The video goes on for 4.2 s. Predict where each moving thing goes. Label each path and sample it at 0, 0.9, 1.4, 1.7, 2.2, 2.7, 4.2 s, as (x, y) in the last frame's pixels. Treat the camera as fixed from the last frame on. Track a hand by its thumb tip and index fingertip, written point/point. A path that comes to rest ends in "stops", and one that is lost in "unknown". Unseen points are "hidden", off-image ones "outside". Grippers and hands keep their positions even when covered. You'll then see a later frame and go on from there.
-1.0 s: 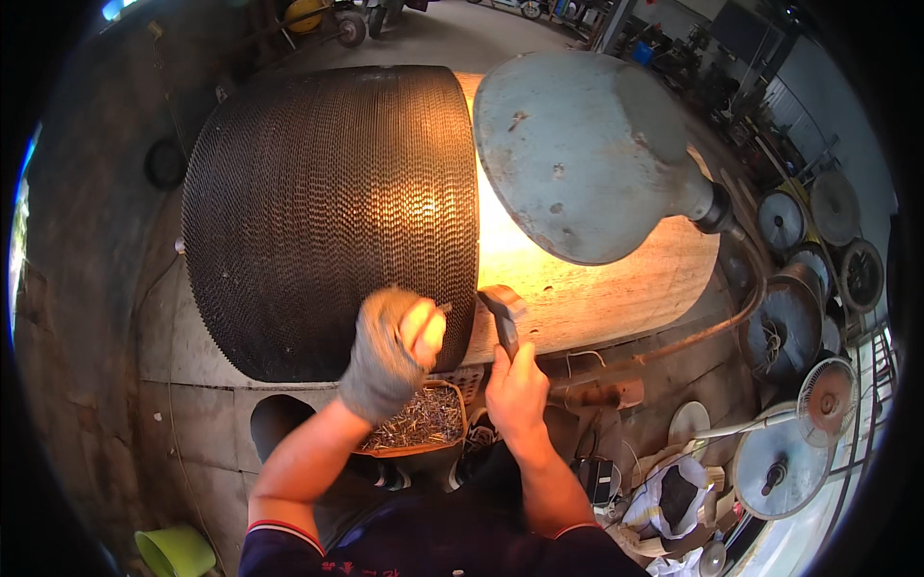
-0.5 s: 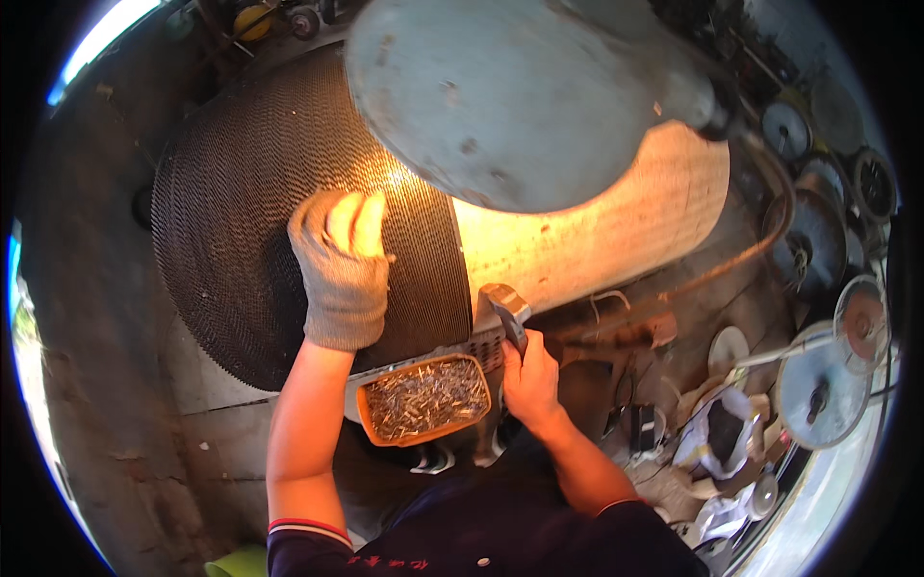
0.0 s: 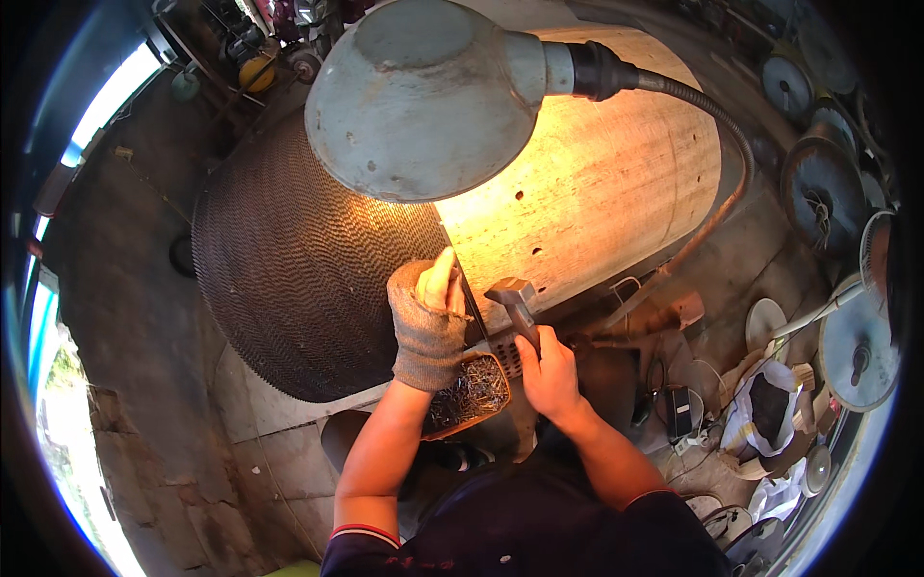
metal hammer: (515, 306) (517, 281) (509, 284) (500, 279) (566, 315) (509, 280) (565, 320)
left hand: (450, 278)/(452, 247) (458, 267)/(445, 227) (467, 265)/(439, 224) (477, 346)/(465, 312) (476, 403)/(473, 403) (475, 400)/(471, 398) (384, 240)/(374, 212)
right hand: (519, 341)/(528, 336) (525, 313)/(531, 301) (518, 317)/(526, 304) (518, 315)/(524, 299) (520, 319)/(527, 316) (519, 307)/(526, 302) (524, 318)/(529, 299)

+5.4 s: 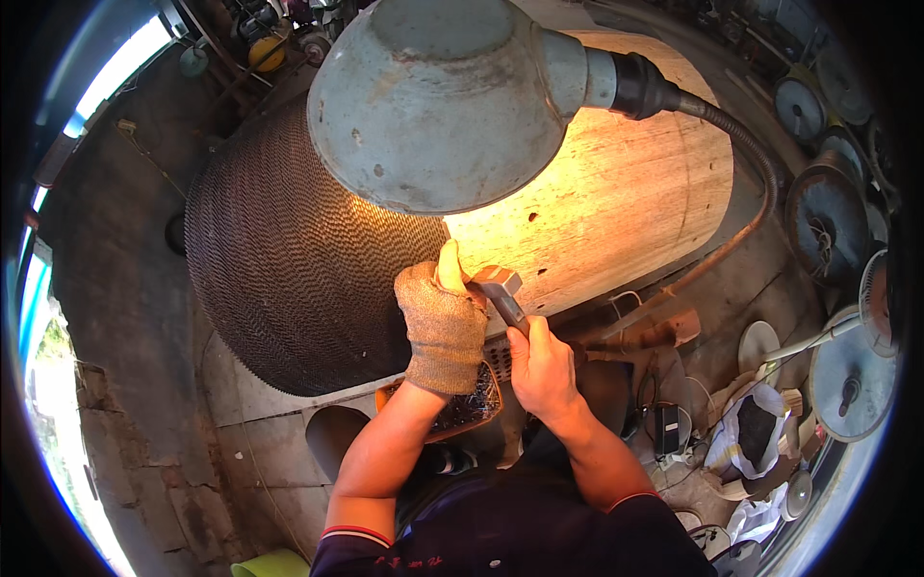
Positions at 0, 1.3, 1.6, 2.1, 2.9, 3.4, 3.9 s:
metal hammer: (500, 293) (534, 303) (515, 309) (602, 343) (520, 296) (508, 329) (519, 320)
left hand: (465, 286)/(454, 239) (472, 401)/(467, 395) (481, 409)/(471, 400) (478, 405)/(468, 399) (405, 269)/(405, 241) (383, 242)/(386, 223) (451, 294)/(460, 268)
right hand: (511, 334)/(522, 324) (533, 341)/(529, 346) (523, 339)/(525, 339) (538, 352)/(541, 343) (520, 336)/(529, 319) (517, 366)/(525, 353) (525, 359)/(536, 347)

